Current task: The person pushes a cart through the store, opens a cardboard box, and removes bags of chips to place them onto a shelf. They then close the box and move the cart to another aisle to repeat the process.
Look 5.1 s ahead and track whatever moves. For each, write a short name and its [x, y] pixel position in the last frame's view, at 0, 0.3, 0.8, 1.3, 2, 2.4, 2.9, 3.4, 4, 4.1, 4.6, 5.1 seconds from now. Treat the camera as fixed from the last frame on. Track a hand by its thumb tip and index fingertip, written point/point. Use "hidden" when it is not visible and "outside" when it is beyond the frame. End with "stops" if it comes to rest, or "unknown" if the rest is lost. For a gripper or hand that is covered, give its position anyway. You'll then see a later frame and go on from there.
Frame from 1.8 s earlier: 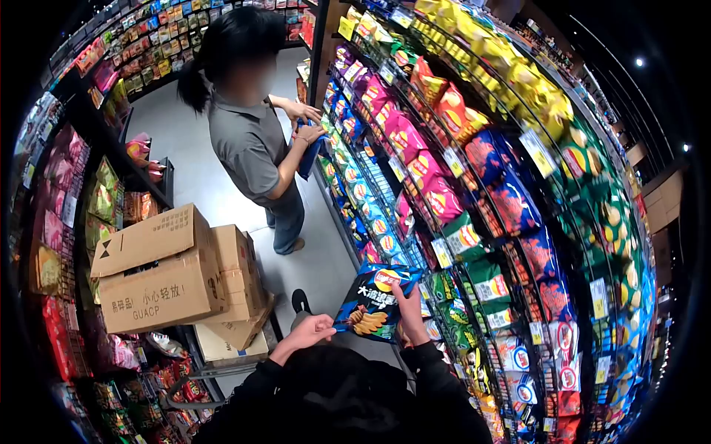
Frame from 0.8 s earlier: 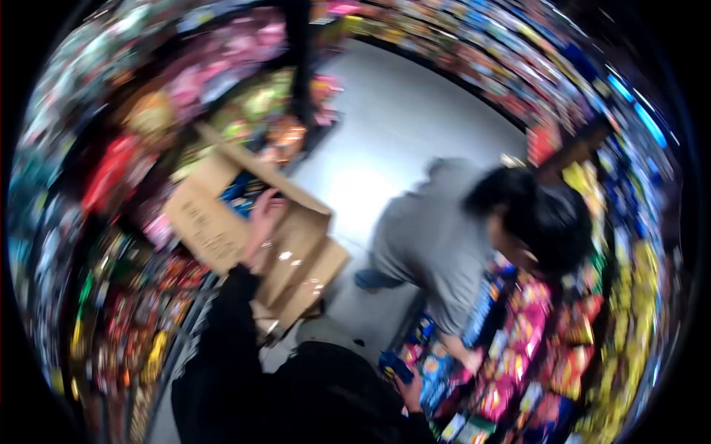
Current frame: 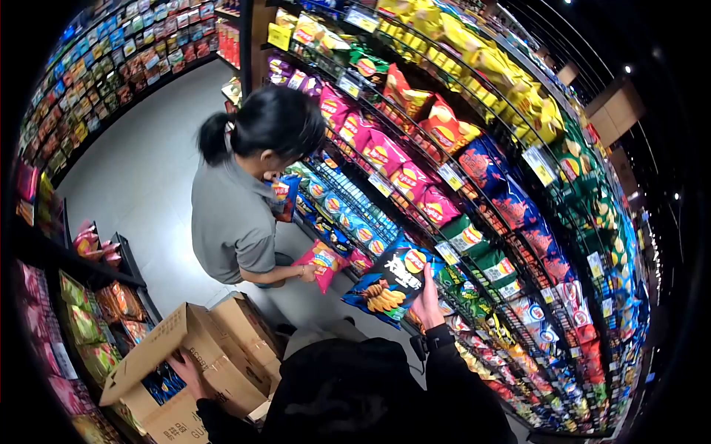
dark blue Lay's chip bag: [394, 280] [404, 280] [426, 289] [448, 305] [401, 315] [396, 318] [358, 320] [305, 346] [348, 352] [352, 353] [350, 360] [357, 374]
left hand: [181, 348]/[165, 343] [185, 358]/[177, 356] [185, 360]/[174, 357] [199, 358]/[181, 360] [203, 368]/[191, 366] [184, 375]/[174, 372] [179, 393]/[167, 388] [182, 379]/[172, 375] [186, 369]/[182, 370] [188, 369]/[182, 370] [189, 368]/[178, 368] [188, 371]/[183, 372]
right hand: [426, 261]/[409, 257] [434, 260]/[423, 256] [457, 270]/[446, 265] [476, 290]/[462, 289] [426, 292]/[409, 292] [416, 297]/[402, 295] [368, 303]/[369, 294] [318, 354]/[315, 330] [359, 365]/[357, 342] [364, 367]/[363, 343] [360, 374]/[357, 349] [363, 387]/[363, 364]

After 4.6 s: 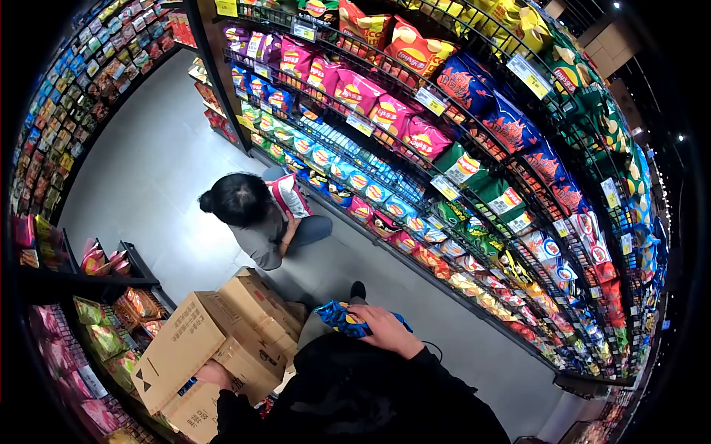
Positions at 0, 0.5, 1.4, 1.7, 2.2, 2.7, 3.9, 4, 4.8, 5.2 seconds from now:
dark blue Lay's chip bag: [347, 320] [357, 334] [429, 345] [429, 345] [417, 349] [449, 329] [444, 345] [445, 345] [453, 339] [470, 327]
left hand: [200, 353]/[190, 355] [200, 356]/[197, 359] [218, 351]/[199, 351] [218, 348]/[198, 350] [220, 349]/[203, 354] [222, 352]/[205, 357] [219, 349]/[205, 354] stops
right hand: [360, 333]/[352, 307] [366, 348]/[362, 322] [430, 359]/[435, 335] [430, 360]/[434, 336] [420, 364]/[421, 341] [453, 340]/[462, 323] [448, 355]/[456, 339] [448, 356]/[457, 340] [456, 343]/[465, 329] [494, 326]/[489, 321]

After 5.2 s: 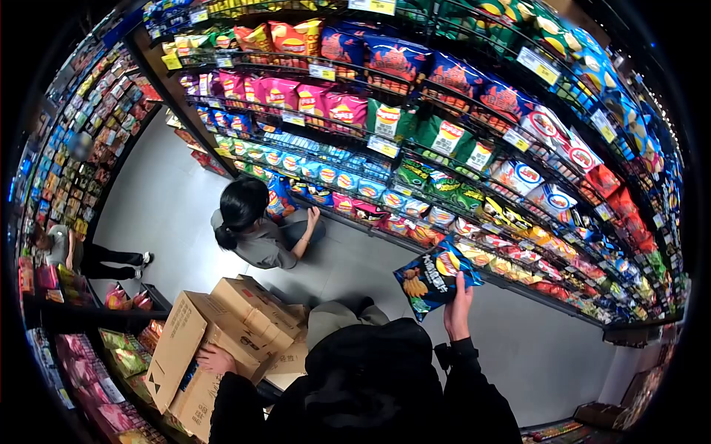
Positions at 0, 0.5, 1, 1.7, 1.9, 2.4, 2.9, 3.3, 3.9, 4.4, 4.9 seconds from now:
dark blue Lay's chip bag: [434, 277] [423, 277] [403, 284] [388, 280] [384, 281] [380, 280] [382, 281] [384, 280] [364, 280] [280, 275] [261, 283]
cardboard box with printed flaps: [204, 357] [198, 360] [200, 361] [197, 362] [197, 361] [197, 361] [196, 360] [200, 359] [194, 366] [190, 371] [202, 370]
left hand: [209, 342]/[198, 348] [208, 342]/[196, 348] [209, 343]/[195, 345] [209, 343]/[196, 347] [208, 342]/[195, 346] [208, 343]/[194, 346] [209, 342]/[195, 346] [208, 342]/[195, 347] [186, 353]/[183, 355] [165, 362]/[153, 362] [192, 364]/[190, 361]
right hand: [462, 271]/[459, 267] [460, 269]/[452, 261] [435, 271]/[427, 264] [419, 266]/[411, 260] [414, 266]/[407, 262] [410, 267]/[404, 261] [412, 269]/[404, 264] [418, 265]/[409, 261] [392, 258]/[380, 255] [284, 248]/[285, 248] [261, 256]/[267, 254]

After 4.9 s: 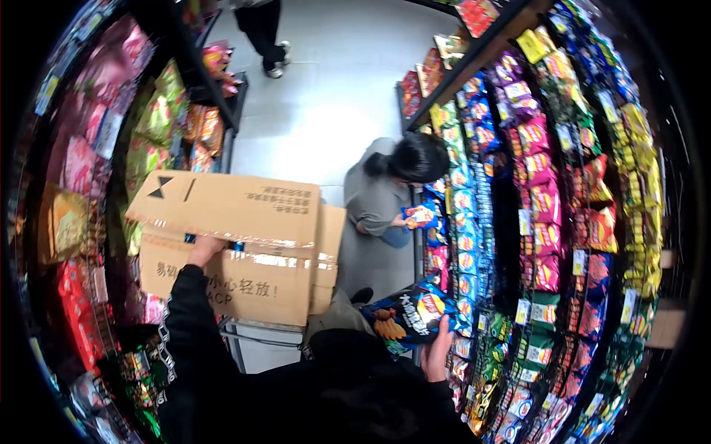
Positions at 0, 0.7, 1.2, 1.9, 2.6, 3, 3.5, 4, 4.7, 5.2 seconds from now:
dark blue Lay's chip bag: [412, 315] [423, 315] [424, 315] [430, 312] [420, 305] [422, 306] [421, 291] [445, 306] [432, 331] [442, 326]
cardboard box with printed flaps: [228, 246] [224, 228] [224, 228] [224, 231] [226, 233] [225, 241] [223, 231] stops
bunch of dark blue Lay's chip bags: [225, 231] [220, 236] [222, 238] [220, 243] [231, 235] [207, 232] [241, 303] [360, 357] [407, 328] [398, 318]
left hand: [226, 232]/[225, 224] [202, 217]/[194, 216] [218, 243]/[207, 225] [212, 238]/[208, 223] [208, 217]/[201, 208] [191, 244]/[191, 236] [170, 276]/[170, 272] [383, 303]/[397, 288] [418, 300]/[422, 278] [404, 274]/[401, 269]
right hand: [446, 315]/[442, 308] [451, 315]/[444, 308] [450, 313]/[442, 308] [456, 309]/[448, 304] [447, 300]/[439, 296] [452, 298]/[445, 294] [454, 284]/[449, 269] [485, 289]/[468, 280] [439, 321]/[435, 303] [445, 326]/[442, 306]

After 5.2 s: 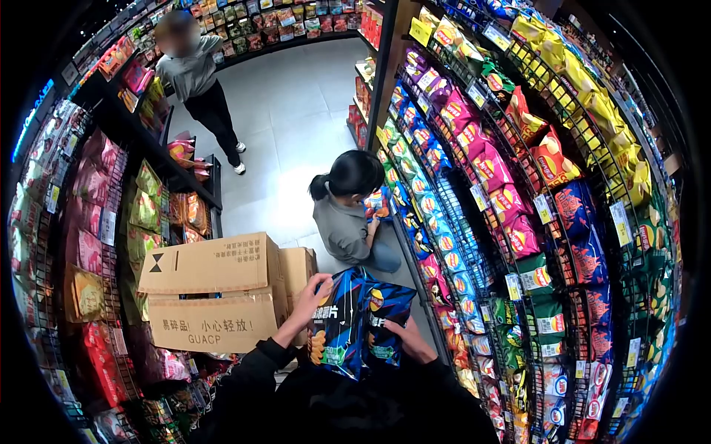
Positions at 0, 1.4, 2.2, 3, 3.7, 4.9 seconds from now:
dark blue Lay's chip bag: [388, 322] [402, 336] [417, 340] [458, 300] [464, 277] [454, 256]
bunch of dark blue Lay's chip bags: [339, 322] [344, 315] [345, 310] [406, 287] [429, 272] [406, 236]
left hand: [331, 281]/[333, 279] [325, 299]/[338, 304] [323, 301]/[335, 304] [398, 276]/[397, 274] [427, 257]/[422, 260] [401, 224]/[386, 219]
right hand: [385, 320]/[385, 303] [410, 335]/[408, 326] [426, 342]/[424, 335] [470, 299]/[476, 292] [461, 280]/[477, 266] [457, 254]/[463, 247]

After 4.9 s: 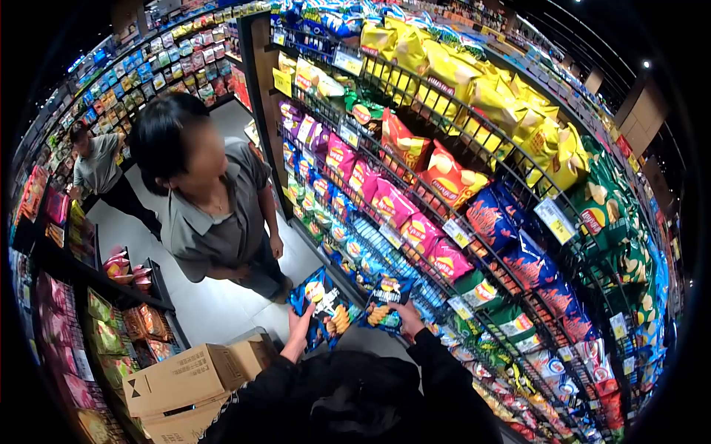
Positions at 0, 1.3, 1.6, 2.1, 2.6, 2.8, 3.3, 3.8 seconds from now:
dark blue Lay's chip bag: [386, 304] [378, 311] [372, 305] [344, 265] [348, 260] [356, 255] [402, 255] hidden
bunch of dark blue Lay's chip bags: [324, 309] [320, 308] [299, 292] [298, 321] [294, 282] [307, 269] [334, 290] [344, 286]
left hand: [313, 302]/[301, 298] [312, 304]/[305, 295] [280, 291]/[290, 290] [280, 324]/[283, 319] [286, 282]/[276, 286] [299, 267]/[290, 268] [319, 282]/[327, 287] [333, 274]/[342, 276]
right hand: [387, 302]/[392, 291] [374, 314]/[387, 298] [369, 305]/[383, 290] [348, 278]/[356, 262] [365, 267]/[356, 249] [374, 266]/[366, 247] [407, 261]/[412, 251] [418, 217]/[420, 208]

